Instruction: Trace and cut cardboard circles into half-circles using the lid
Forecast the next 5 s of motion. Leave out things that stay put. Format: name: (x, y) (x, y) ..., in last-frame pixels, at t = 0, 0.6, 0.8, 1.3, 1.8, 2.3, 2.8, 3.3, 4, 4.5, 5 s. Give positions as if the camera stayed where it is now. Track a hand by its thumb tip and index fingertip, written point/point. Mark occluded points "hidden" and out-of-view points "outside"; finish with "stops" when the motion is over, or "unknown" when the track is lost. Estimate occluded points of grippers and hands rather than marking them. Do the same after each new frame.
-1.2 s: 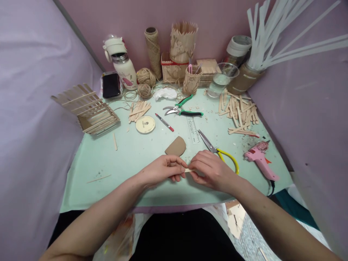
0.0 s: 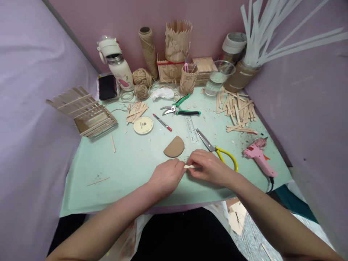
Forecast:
wooden craft stick: (188, 167) (189, 166) (184, 158) (173, 144) (161, 132) (169, 115) (174, 118) (185, 125) (188, 130) (188, 131) (190, 132)
green and black pruning shears: (177, 109) (177, 109) (177, 109) (174, 106) (215, 129) (188, 153) (192, 149) (190, 156) stops
left hand: (185, 169)/(180, 172) (184, 167)/(180, 171) (179, 160)/(176, 164) (164, 149)/(165, 154) (155, 137)/(158, 144) (165, 124)/(170, 131) (167, 126)/(171, 134) (176, 131)/(173, 136) (178, 134)/(175, 139) (177, 137)/(175, 140) (177, 140)/(177, 141)
right hand: (191, 168)/(191, 168) (191, 167)/(191, 168) (192, 147)/(191, 142) (181, 113)/(183, 112) (217, 145)/(211, 147) (184, 175)/(189, 178) (187, 165)/(185, 153) (192, 173)/(182, 152) stops

